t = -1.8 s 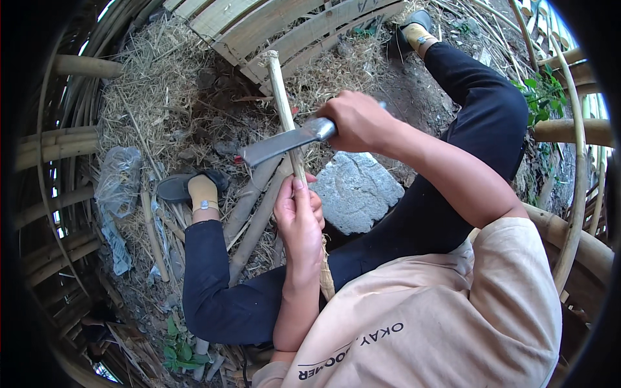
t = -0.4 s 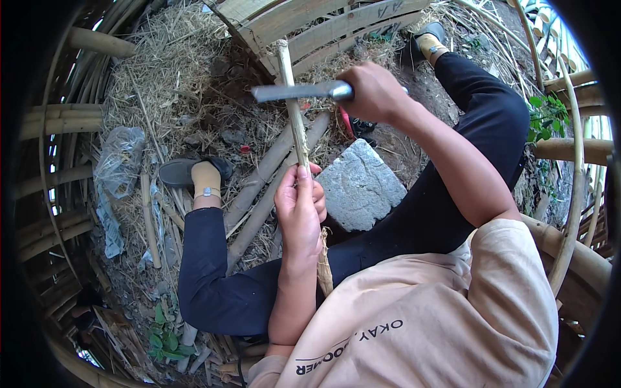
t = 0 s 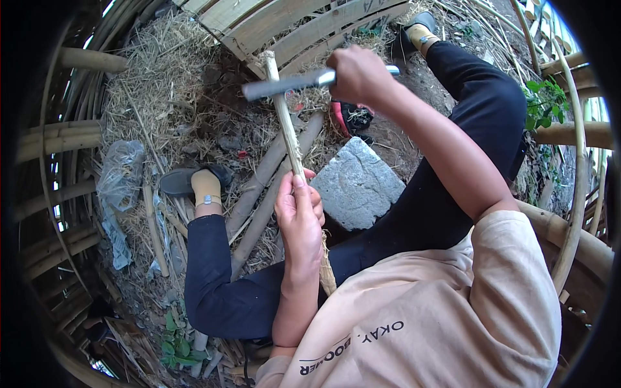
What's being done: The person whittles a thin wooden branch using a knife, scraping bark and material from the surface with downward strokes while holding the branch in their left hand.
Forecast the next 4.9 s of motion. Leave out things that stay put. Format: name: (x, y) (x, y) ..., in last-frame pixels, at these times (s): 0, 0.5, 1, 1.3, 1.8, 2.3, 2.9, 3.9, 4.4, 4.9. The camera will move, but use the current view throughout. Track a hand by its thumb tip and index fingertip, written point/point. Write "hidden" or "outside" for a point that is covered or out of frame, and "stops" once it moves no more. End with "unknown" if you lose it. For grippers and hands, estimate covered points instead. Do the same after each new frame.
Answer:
thin peeled wooden branch: (299, 173) (300, 172) (290, 158) (300, 170) (300, 165) (305, 167) (299, 169) (294, 167) (297, 169) (300, 171)
steel knife with metal handle: (320, 80) (313, 111) (312, 100) (328, 69) (332, 66) (316, 93) (327, 69) (312, 88) (321, 68) (324, 61)
left hand: (302, 175)/(315, 174) (298, 173)/(313, 174) (292, 174)/(308, 176) (298, 174)/(312, 178) (299, 176)/(315, 181) (305, 176)/(320, 183) (297, 174)/(312, 179) (296, 183)/(313, 188) unknown
right hand: (343, 80)/(343, 74) (333, 108)/(328, 103) (335, 98)/(330, 92) (346, 77)/(347, 73) (344, 80)/(345, 77) (339, 92)/(334, 86) (343, 81)/(342, 77) (340, 86)/(337, 78) (342, 80)/(336, 73) (343, 78)/(337, 69)

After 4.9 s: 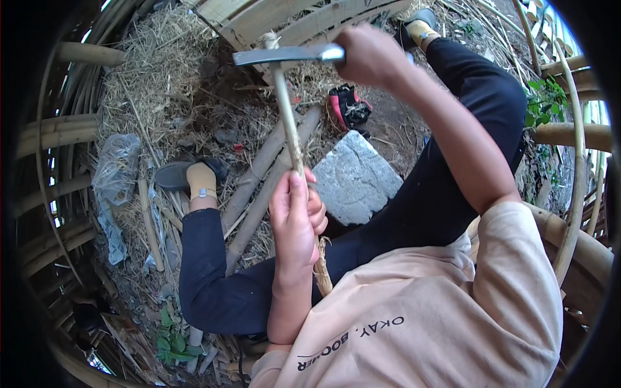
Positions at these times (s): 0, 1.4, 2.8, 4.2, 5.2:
thin peeled wooden branch: (297, 163) (311, 166) (298, 166) (302, 167) (285, 175)
steel knife with metal handle: (323, 53) (345, 59) (314, 66) (331, 73) (304, 96)
left hand: (294, 174)/(312, 180) (312, 169)/(321, 168) (295, 167)/(309, 166) (308, 172)/(313, 162) (300, 173)/(302, 174)
right hand: (342, 70)/(336, 62) (358, 70)/(359, 64) (332, 68)/(328, 61) (343, 79)/(346, 70) (326, 91)/(324, 86)

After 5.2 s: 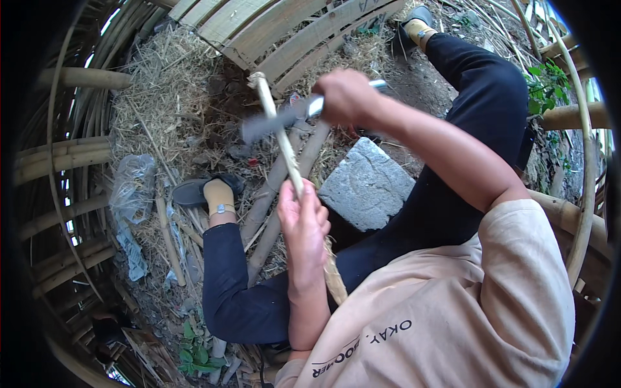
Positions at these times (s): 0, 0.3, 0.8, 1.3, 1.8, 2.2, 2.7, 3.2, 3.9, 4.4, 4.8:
steel knife with metal handle: (310, 108) (329, 78) (320, 125) (320, 79) (318, 111) (320, 120) (336, 88) (322, 112) (316, 119) (318, 125) (317, 118)
left hand: (312, 183)/(315, 184) (292, 179)/(307, 177) (298, 182)/(316, 182) (297, 183)/(315, 183) (286, 181)/(303, 179) (294, 188)/(310, 189) (291, 185)/(309, 184) (300, 185)/(315, 188) (288, 182)/(305, 193) (289, 182)/(305, 193) (296, 187)/(313, 199)
right hand: (332, 101)/(329, 96) (340, 86)/(333, 80) (336, 121)/(334, 118) (333, 92)/(335, 80) (332, 118)/(336, 104) (341, 118)/(338, 112) (342, 98)/(339, 90) (344, 109)/(340, 102) (323, 127)/(332, 117) (339, 125)/(340, 118) (339, 109)/(338, 102)

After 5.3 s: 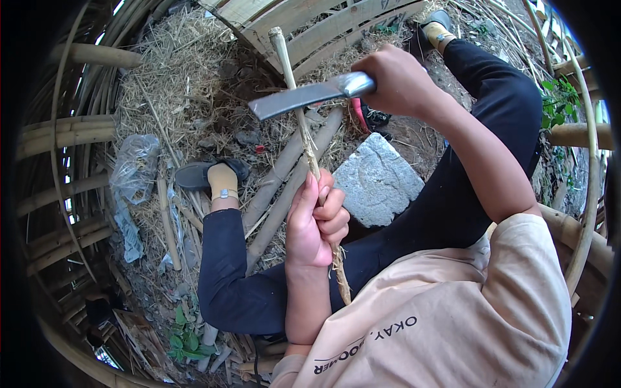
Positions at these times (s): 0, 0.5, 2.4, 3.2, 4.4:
thin peeled wooden branch: (313, 166) (316, 166) (333, 172) (324, 169) (324, 168)
steel knife with metal handle: (344, 87) (340, 107) (344, 67) (351, 50) (345, 52)
left hand: (305, 173)/(320, 193) (306, 171)/(322, 189) (326, 173)/(343, 185) (319, 174)/(335, 190) (314, 170)/(329, 191)
right hand: (364, 90)/(359, 82) (368, 110)/(367, 103) (365, 76)/(364, 71) (360, 57)/(366, 55) (365, 60)/(363, 51)

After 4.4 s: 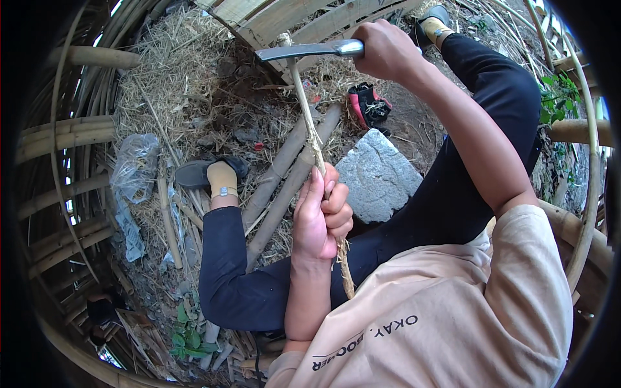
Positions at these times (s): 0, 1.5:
steel knife with metal handle: (342, 48) (345, 71)
left hand: (310, 167)/(326, 188) (325, 168)/(341, 182)
right hand: (362, 56)/(359, 47) (362, 71)/(360, 65)

